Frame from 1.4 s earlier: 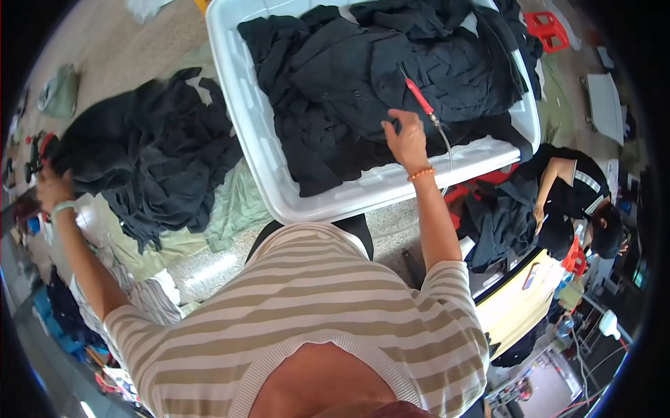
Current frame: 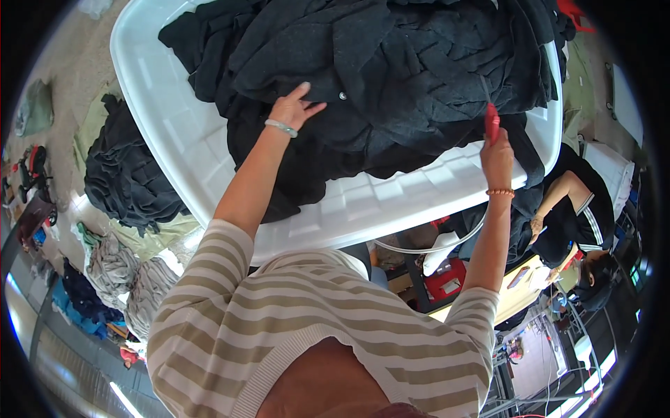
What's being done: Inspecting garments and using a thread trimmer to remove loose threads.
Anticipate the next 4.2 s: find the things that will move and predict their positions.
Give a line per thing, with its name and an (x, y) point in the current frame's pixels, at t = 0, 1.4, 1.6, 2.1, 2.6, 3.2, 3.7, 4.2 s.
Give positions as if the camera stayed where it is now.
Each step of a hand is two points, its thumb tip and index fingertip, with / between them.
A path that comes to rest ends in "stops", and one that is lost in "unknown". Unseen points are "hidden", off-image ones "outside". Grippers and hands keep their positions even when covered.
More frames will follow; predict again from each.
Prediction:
red-handled tool with metal nozzle and hose: (492, 121) (339, 136) (363, 135) (389, 136) (445, 64) (438, 88) stops
dark grey buttoned garment: (314, 57) (295, 68) (277, 67) (309, 63) (314, 56) (309, 97) (262, 380) (239, 387)
left hand: (311, 87)/(314, 83) (273, 87)/(270, 85) (308, 98)/(300, 90) (345, 114)/(340, 107) (350, 100)/(346, 93) (346, 147)/(345, 127) (289, 203)/(325, 200) (289, 109)/(295, 100)
right hand: (484, 136)/(492, 136) (352, 152)/(363, 144) (375, 152)/(383, 144) (396, 150)/(408, 141) (435, 77)/(449, 70) (367, 127)/(374, 119) (315, 326)/(322, 326) (276, 346)/(287, 343)

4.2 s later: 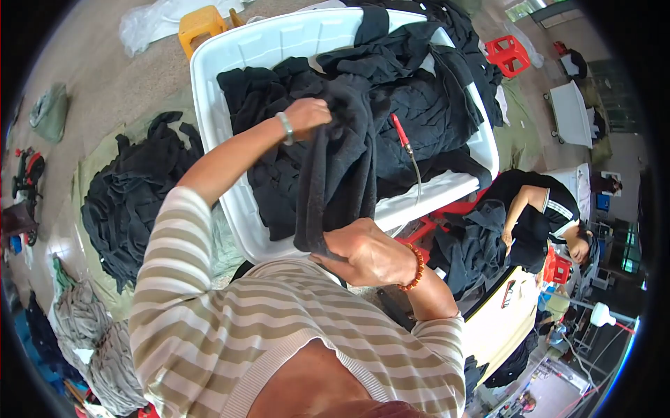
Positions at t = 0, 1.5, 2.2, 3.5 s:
dark grey buttoned garment: (340, 152) (307, 167) (232, 141) (245, 174)
right hand: (321, 261)/(332, 253) (399, 0)/outside (285, 116)/(294, 104) (263, 222)/(263, 205)

